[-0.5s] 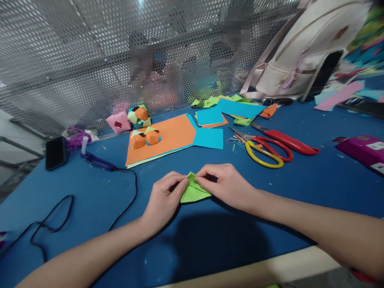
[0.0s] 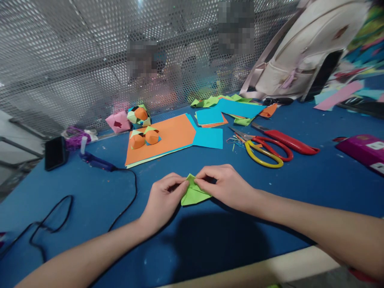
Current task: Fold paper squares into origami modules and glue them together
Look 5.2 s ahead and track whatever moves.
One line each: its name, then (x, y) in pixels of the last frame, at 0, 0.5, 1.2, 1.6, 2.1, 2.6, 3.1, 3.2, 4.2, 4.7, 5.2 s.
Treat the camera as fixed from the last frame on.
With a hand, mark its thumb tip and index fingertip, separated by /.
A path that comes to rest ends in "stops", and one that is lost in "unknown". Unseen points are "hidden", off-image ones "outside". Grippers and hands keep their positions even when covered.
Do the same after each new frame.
folded green origami module: (193, 192) (194, 194) (194, 197) (194, 200) (195, 202) (195, 202) (195, 201) (195, 201) (196, 203) (197, 191) (194, 191)
left hand: (189, 182)/(193, 189) (190, 184)/(193, 191) (192, 186)/(193, 192) (191, 187)/(190, 191) (194, 188)/(194, 190) (194, 188)/(194, 191) (189, 186)/(192, 190) (191, 187)/(193, 189) (190, 186)/(192, 191) (187, 182)/(188, 184) (190, 185)/(190, 190)
right hand: (197, 180)/(197, 187) (198, 180)/(199, 188) (195, 184)/(196, 192) (196, 185)/(196, 193) (196, 187)/(197, 195) (196, 187)/(197, 195) (196, 185)/(197, 193) (196, 186)/(197, 193) (194, 185)/(189, 185) (198, 180)/(195, 183) (196, 184)/(192, 185)

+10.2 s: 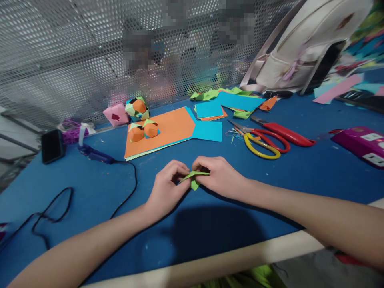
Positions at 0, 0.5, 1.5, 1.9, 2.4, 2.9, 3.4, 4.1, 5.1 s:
folded green origami module: (194, 178) (194, 177) (191, 176) (191, 176) (191, 176) (187, 172) (189, 174) stops
left hand: (190, 177)/(189, 179) (190, 181)/(188, 183) (190, 170)/(193, 170) (189, 169)/(192, 173) (189, 170)/(193, 171) (186, 167)/(188, 168) (188, 174)/(189, 171) (188, 173)/(186, 171) (188, 174)/(185, 169)
right hand: (200, 175)/(196, 176) (199, 175)/(195, 178) (193, 167)/(196, 175) (195, 166)/(194, 174) (194, 167)/(193, 173) (192, 172)/(201, 180) (195, 170)/(203, 179) (195, 173)/(202, 182) (196, 171)/(207, 179)

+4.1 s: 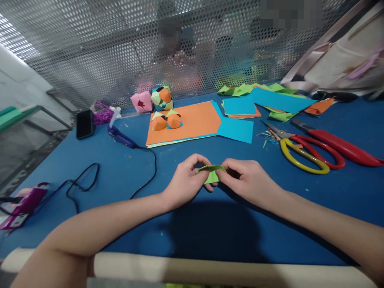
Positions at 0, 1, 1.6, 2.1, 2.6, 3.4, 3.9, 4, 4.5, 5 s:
folded green origami module: (211, 173) (213, 172) (214, 174) (218, 181) (219, 182) (211, 173) (211, 173) (211, 173) (212, 169) (213, 164)
left hand: (212, 170)/(210, 167) (212, 171)/(210, 165) (213, 174)/(214, 170) (213, 178)/(213, 182) (213, 179)/(212, 184) (215, 172)/(214, 171) (211, 167)/(209, 166) (209, 168)/(210, 168) (211, 167)/(209, 164) (207, 161)/(202, 164)
right hand: (219, 171)/(227, 182) (221, 169)/(232, 179) (220, 166)/(218, 172) (220, 167)/(216, 173) (218, 169)/(214, 173) (216, 170)/(215, 171) (217, 167)/(222, 177) (218, 167)/(223, 177) (218, 168)/(228, 176) (219, 166)/(233, 172)

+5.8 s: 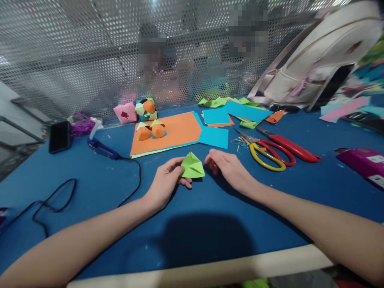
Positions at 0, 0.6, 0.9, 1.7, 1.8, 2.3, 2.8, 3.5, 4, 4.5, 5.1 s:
folded green origami module: (192, 166) (185, 160) (184, 160) (184, 161) (184, 161) (185, 161) (185, 161) (186, 162) (186, 162) (186, 162) (194, 171)
left hand: (188, 168)/(191, 160) (182, 165)/(181, 156) (183, 165)/(181, 156) (183, 167)/(181, 157) (183, 167)/(181, 157) (184, 168)/(183, 158) (184, 168)/(183, 158) (185, 168)/(184, 158) (185, 169)/(184, 159) (186, 169)/(184, 159) (194, 178)/(193, 165)
right hand: (209, 150)/(209, 168) (208, 148)/(206, 162) (207, 151)/(205, 164) (205, 154)/(204, 166) (205, 154)/(204, 166) (206, 155)/(205, 168) (205, 158)/(205, 171) (204, 159)/(205, 172) (205, 159)/(205, 172) (204, 158)/(204, 171) (201, 166)/(199, 170)

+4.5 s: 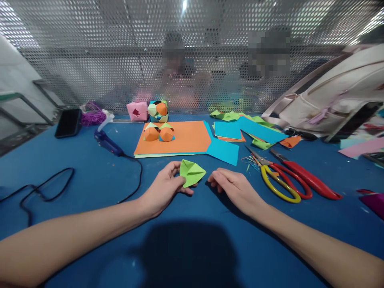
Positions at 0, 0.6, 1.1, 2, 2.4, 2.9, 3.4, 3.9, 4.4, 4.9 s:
folded green origami module: (191, 172) (198, 183) (197, 194) (199, 197) (188, 176) (181, 160) (179, 145) stops
blue paper square: (224, 150) (224, 150) (224, 150) (224, 150) (224, 150) (223, 149) (228, 149) (220, 177) (216, 185) (215, 182)
left hand: (190, 179)/(190, 168) (199, 192)/(199, 176) (199, 189)/(197, 191) (199, 193)/(197, 194) (189, 176)/(190, 174) (182, 164)/(184, 160) (175, 155)/(170, 138) (195, 162)/(198, 170) (201, 174)/(196, 180) (196, 169)/(191, 174)
right hand: (212, 171)/(209, 186) (208, 179)/(205, 183) (206, 187)/(204, 194) (206, 189)/(206, 197) (213, 179)/(207, 180) (221, 159)/(221, 155) (241, 153)/(235, 157) (231, 162)/(232, 170) (231, 185)/(228, 178) (238, 186)/(230, 176)

